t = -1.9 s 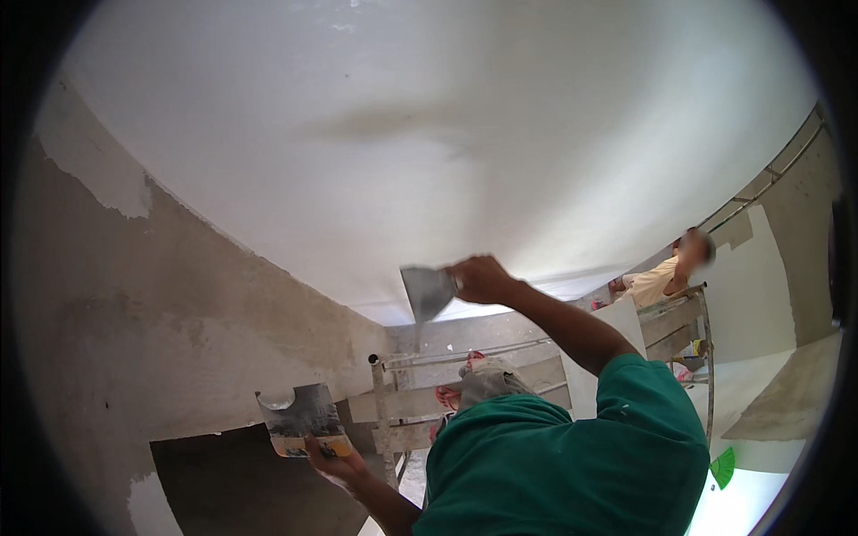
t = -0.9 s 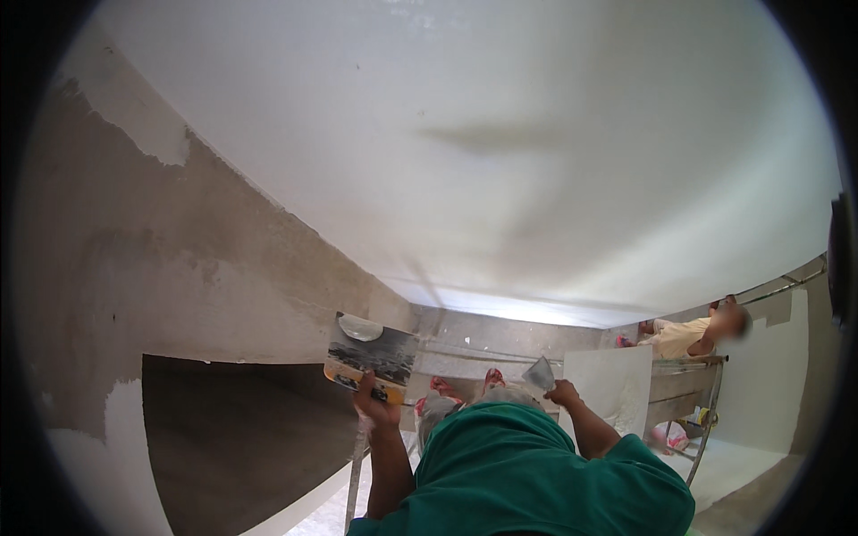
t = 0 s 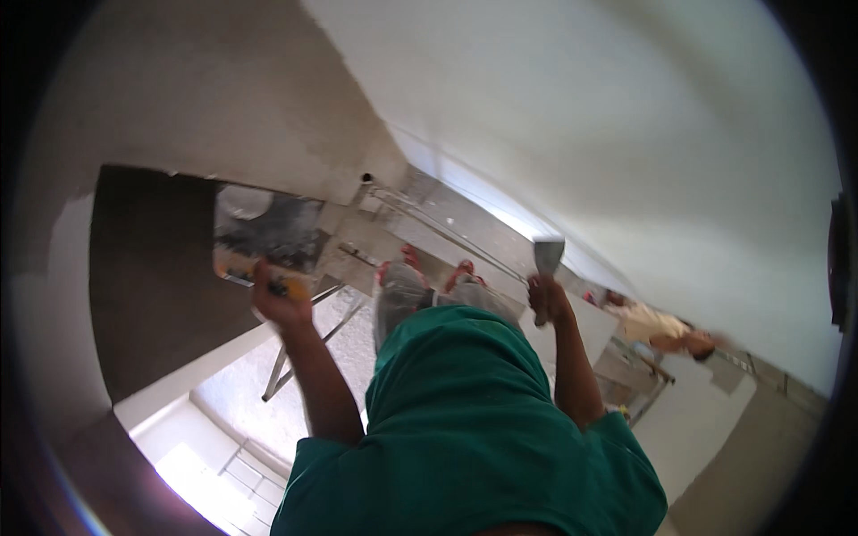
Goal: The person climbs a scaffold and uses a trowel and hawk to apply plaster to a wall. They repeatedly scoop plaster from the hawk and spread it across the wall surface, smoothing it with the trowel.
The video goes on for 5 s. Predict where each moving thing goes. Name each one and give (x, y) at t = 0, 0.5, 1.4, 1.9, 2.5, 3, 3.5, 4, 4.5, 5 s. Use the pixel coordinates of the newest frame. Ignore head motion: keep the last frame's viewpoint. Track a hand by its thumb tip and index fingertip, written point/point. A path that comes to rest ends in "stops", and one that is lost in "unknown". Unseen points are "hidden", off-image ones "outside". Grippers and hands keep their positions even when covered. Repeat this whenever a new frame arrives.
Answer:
steel plastering trowel with orange and black handle: (267, 241) (270, 205) hidden hidden hidden hidden hidden hidden outside hidden
metal putty knife: (547, 263) (514, 232) hidden hidden hidden hidden hidden hidden (467, 339) hidden
left hand: (258, 267)/(255, 243) (268, 228)/(258, 205) unknown
right hand: (538, 282)/(535, 290) (503, 259)/(506, 260) (424, 311)/(427, 312) (416, 307)/(419, 307) (426, 321)/(426, 319) (433, 334)/(431, 331) (434, 333)/(432, 335) (446, 345)/(443, 348) (458, 357)/(456, 358) (443, 345)/(441, 343)

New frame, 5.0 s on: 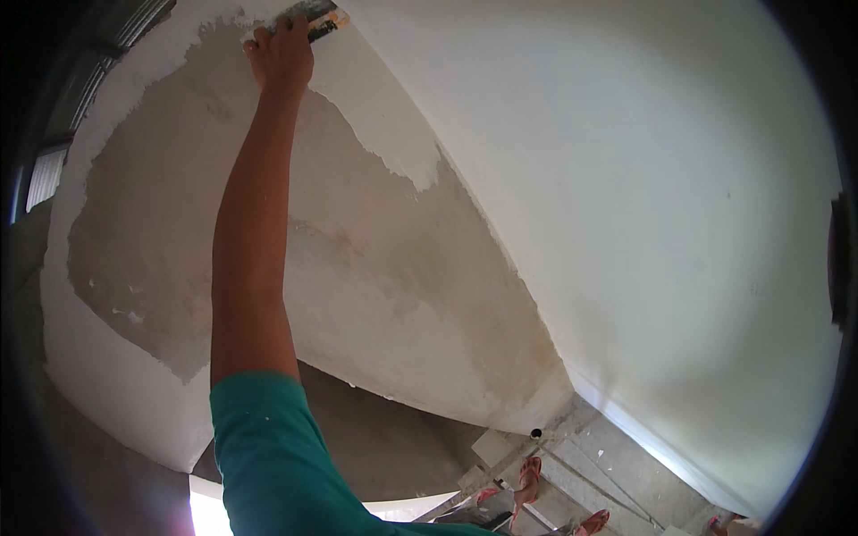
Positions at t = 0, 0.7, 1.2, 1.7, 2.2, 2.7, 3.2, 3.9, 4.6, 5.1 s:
steel plastering trowel with orange and black handle: (300, 24) (369, 85) (294, 9) (364, 92) (437, 197) (371, 120) (389, 135) (409, 153) (470, 259) (353, 84)
left hand: (296, 40)/(298, 22) (353, 90)/(352, 70) (284, 14)/(286, 3) (369, 100)/(361, 87) (446, 207)/(439, 188) (372, 134)/(371, 107) (287, 18)/(288, 4) (417, 165)/(409, 144) (475, 273)/(474, 253) (348, 109)/(353, 76)

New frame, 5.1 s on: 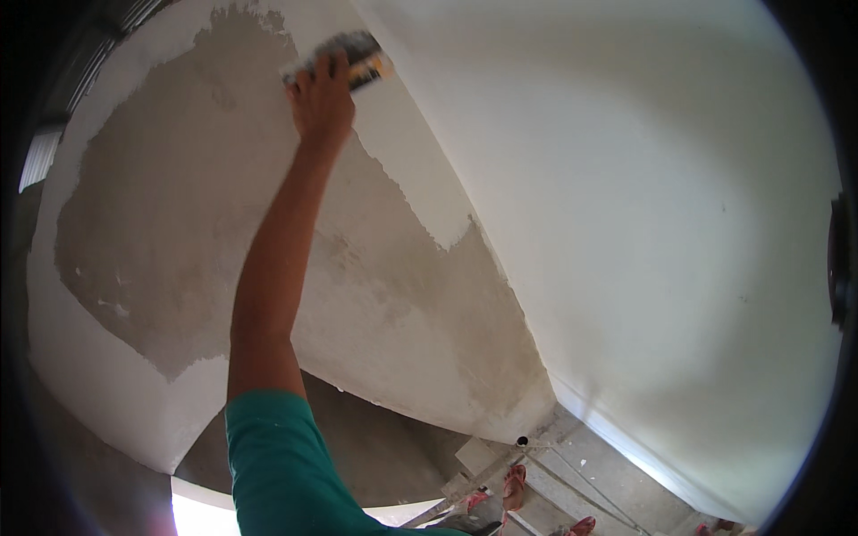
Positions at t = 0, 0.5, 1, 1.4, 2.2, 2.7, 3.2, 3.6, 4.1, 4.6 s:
steel plastering trowel with orange and black handle: (341, 64) (286, 2) (358, 79) (418, 183) (474, 289) (358, 100) (302, 11) (336, 54) (292, 6) (374, 128)
left hand: (333, 91)/(341, 56) (291, 6)/outside (355, 89)/(353, 70) (425, 197)/(418, 175) (475, 299)/(476, 282) (353, 126)/(359, 93) (302, 22)/outside (333, 61)/(329, 42) (294, 10)/outside (380, 143)/(378, 120)

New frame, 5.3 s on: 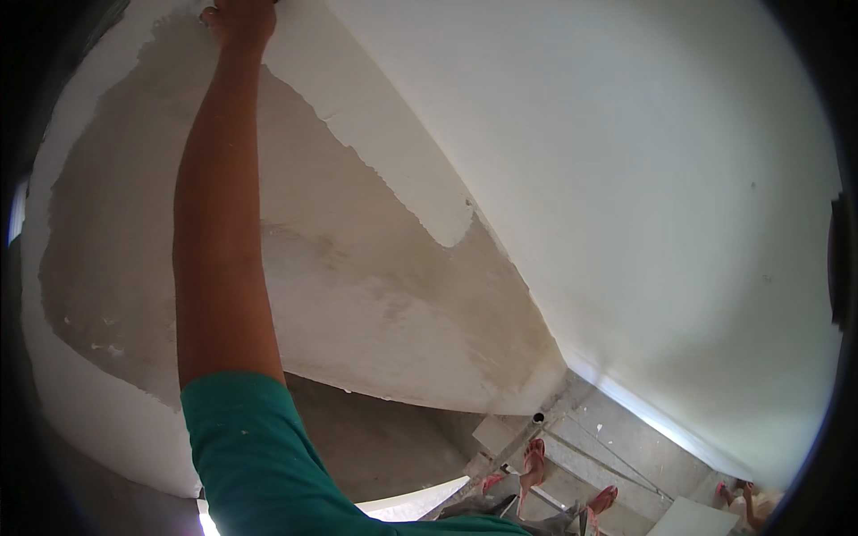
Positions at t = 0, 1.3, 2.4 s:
steel plastering trowel with orange and black handle: hidden (453, 223) (524, 443)
metal putty knife: hidden outside (649, 499)
left hand: (253, 6)/outside (458, 238)/(455, 213) (526, 444)/(528, 445)
right hand: outside outside (637, 522)/(651, 511)

